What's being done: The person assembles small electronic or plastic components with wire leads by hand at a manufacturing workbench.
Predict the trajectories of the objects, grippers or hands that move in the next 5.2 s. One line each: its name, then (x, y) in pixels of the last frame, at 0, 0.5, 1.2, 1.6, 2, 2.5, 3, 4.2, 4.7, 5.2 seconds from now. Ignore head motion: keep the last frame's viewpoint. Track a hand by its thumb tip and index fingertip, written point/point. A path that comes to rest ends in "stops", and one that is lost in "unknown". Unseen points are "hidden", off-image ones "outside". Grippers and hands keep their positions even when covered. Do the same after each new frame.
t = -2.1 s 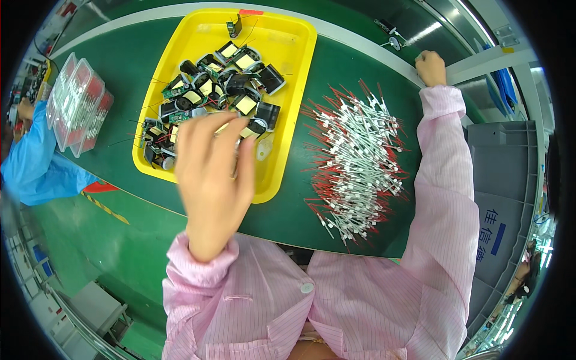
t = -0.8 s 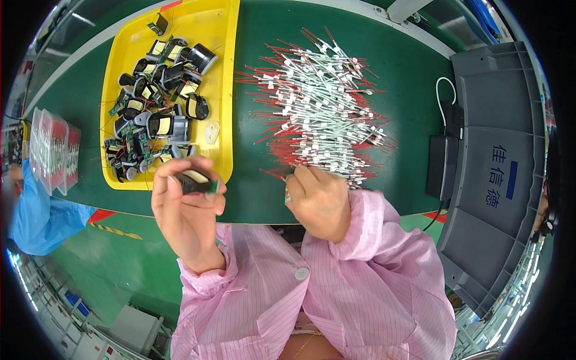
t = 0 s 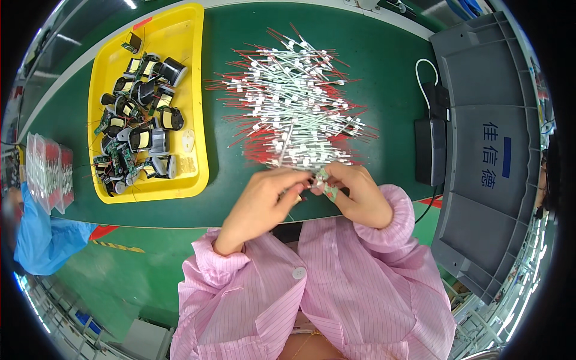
black battery module with grey end cap: (290, 196) (251, 221) (251, 242) (246, 245) (253, 248) (238, 200) (258, 219) (237, 178) (280, 203) (279, 210)
white sleeved component with red leads: (315, 183) (304, 198) (314, 219) (319, 213) (324, 219) (342, 193) (331, 196) (337, 162) (354, 197) (352, 231)
left hand: (301, 187)/(308, 176) (271, 205)/(267, 192) (282, 232)/(288, 225) (279, 230)/(280, 221) (281, 230)/(283, 223) (265, 199)/(252, 190) (272, 227)/(285, 211) (235, 169)/(241, 150) (268, 212)/(263, 191) (265, 214)/(261, 217)
right hand: (331, 187)/(322, 179) (321, 198)/(320, 190) (324, 214)/(322, 205) (328, 271)/(298, 205) (313, 234)/(302, 224) (316, 216)/(320, 206) (309, 219)/(311, 206) (308, 180)/(305, 169) (314, 215)/(316, 201) (311, 225)/(324, 218)

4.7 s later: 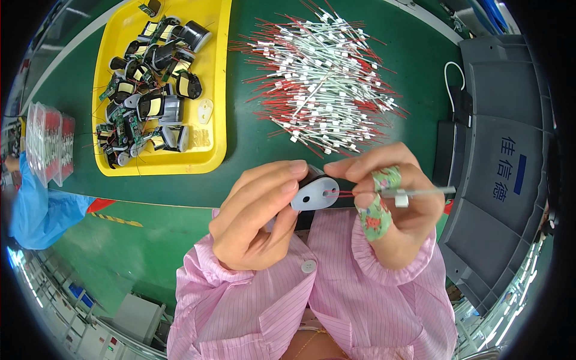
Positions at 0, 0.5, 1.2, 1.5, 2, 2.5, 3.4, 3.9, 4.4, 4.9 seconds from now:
black battery module with grey end cap: (311, 190) (309, 198) (307, 196) (304, 196) (305, 195) (301, 205) (292, 207) (288, 201) (288, 198) (329, 19)
white sleeved component with red leads: (398, 193) (394, 229) (370, 237) (364, 236) (361, 233) (342, 200) (325, 206) (318, 201) (311, 197) (357, 20)
left hand: (292, 198)/(297, 175) (289, 200)/(293, 205) (286, 200)/(295, 202) (286, 199)/(288, 201) (287, 202)/(293, 201) (296, 216)/(296, 206) (294, 218)/(298, 181) (295, 216)/(289, 175) (292, 205)/(292, 172) (196, 145)/(177, 139)
right hand: (351, 207)/(357, 193) (352, 219)/(365, 212) (335, 214)/(367, 223) (332, 211)/(365, 221) (333, 209)/(358, 211) (325, 227)/(339, 195) (356, 214)/(344, 202) (334, 210)/(334, 196) (330, 207)/(330, 194) (380, 26)/(381, 34)

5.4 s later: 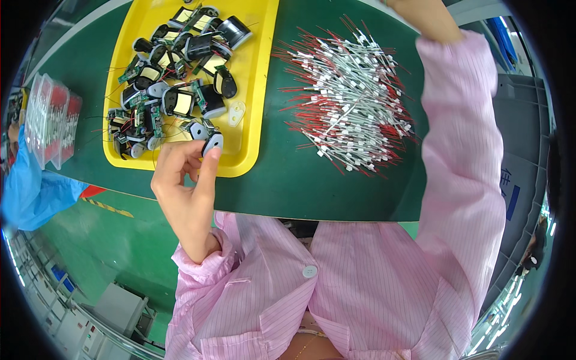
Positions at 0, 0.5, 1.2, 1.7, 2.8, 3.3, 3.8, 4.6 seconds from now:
black battery module with grey end cap: (211, 144) (187, 148) (318, 185) (318, 177) (324, 197) stops
white sleeved component with red leads: hidden hidden (376, 191) (383, 192) (405, 198) (407, 218) (405, 209) (388, 228)
left hand: (209, 154)/(200, 148) (168, 151)/(169, 153) (342, 214)/(347, 199) (337, 211)/(344, 203) (326, 216)/(312, 189) (336, 221)/(320, 195) (336, 224)/(318, 198) (334, 220)/(322, 195)
right hand: outside (353, 126)/(348, 121) (394, 194)/(393, 178) (358, 220)/(364, 202) (381, 204)/(382, 188) (376, 214)/(385, 212) (372, 209)/(380, 204) (357, 213)/(374, 211)

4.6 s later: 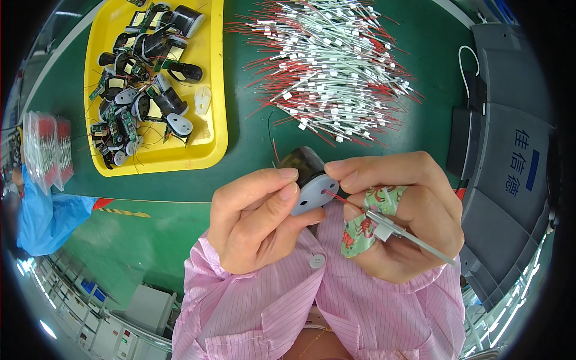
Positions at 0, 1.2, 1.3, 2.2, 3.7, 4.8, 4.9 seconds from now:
black battery module with grey end cap: (309, 182) (313, 199) (312, 200) (302, 182) hidden hidden hidden
white sleeved component with red leads: (385, 224) (347, 208) (347, 208) (331, 178) hidden hidden hidden
black battery module with grey end cap: (178, 127) (178, 127) (178, 127) (178, 127) (189, 129) (251, 129) (256, 133)
white sleeved component with red leads: hidden hidden hidden hidden hidden (317, 113) (328, 126)
left hand: (324, 208)/(295, 182) (335, 224)/(318, 188) (336, 226)/(319, 186) (304, 198)/(307, 158) (203, 130)/(179, 116) (277, 129)/(284, 116) (289, 141)/(292, 132)
right hand: (344, 203)/(367, 201) (351, 219)/(351, 196) (349, 218)/(345, 196) (350, 185)/(349, 173) outside (350, 116)/(337, 99) (347, 126)/(341, 101)

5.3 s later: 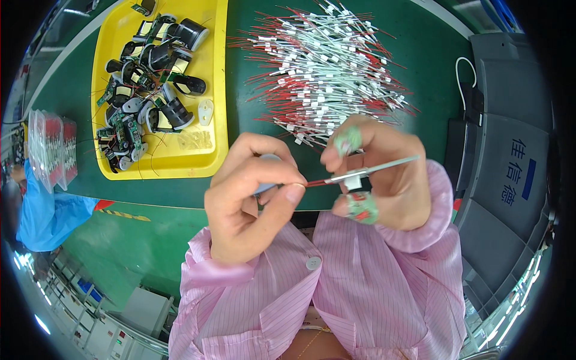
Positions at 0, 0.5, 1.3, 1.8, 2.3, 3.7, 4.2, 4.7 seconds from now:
black battery module with grey end cap: (265, 175) (288, 190) (274, 186) (275, 195) (289, 192) (295, 202) stops
white sleeved component with red leads: (351, 175) (409, 166) (386, 207) (370, 209) (389, 186) (363, 222) (353, 237) (346, 237)
left hand: (295, 186)/(301, 178) (314, 200)/(310, 152) (305, 209)/(303, 173) (309, 218)/(312, 208) (308, 208)/(307, 161) (300, 189)/(270, 161) (302, 189)/(274, 161) (307, 190)/(281, 165)
right hand: (339, 194)/(340, 149) (367, 196)/(372, 173) (341, 218)/(356, 205) (333, 215)/(345, 215) (343, 207)/(350, 193) (321, 209)/(359, 210) (319, 199)/(368, 227) (315, 208)/(354, 221)

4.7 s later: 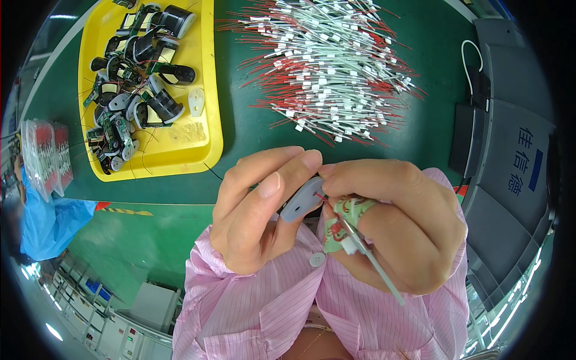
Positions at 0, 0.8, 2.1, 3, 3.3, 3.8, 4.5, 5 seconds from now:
black battery module with grey end cap: (300, 198) (296, 190) (296, 179) outside outside hidden hidden hidden
white sleeved component with red leads: (354, 237) (324, 192) (318, 177) hidden hidden hidden hidden hidden
black battery module with grey end cap: (178, 75) (178, 75) (178, 75) (178, 75) (160, 72) (128, 167) (245, 157) (284, 168)
white sleeved component with red leads: hidden hidden hidden hidden hidden (302, 126) (328, 149) (346, 168)
left hand: (309, 182)/(277, 162) (316, 201)/(291, 166) (299, 194)/(298, 160) (169, 109)/(149, 79) (183, 92)/(182, 79) (166, 169)/(154, 172) (254, 180)/(268, 166) (314, 193)/(318, 186)
right hand: (318, 204)/(362, 219) (342, 201)/(353, 188) (346, 202)/(341, 178) outside outside (323, 147)/(320, 138) (324, 187)/(314, 167) (323, 200)/(327, 169)

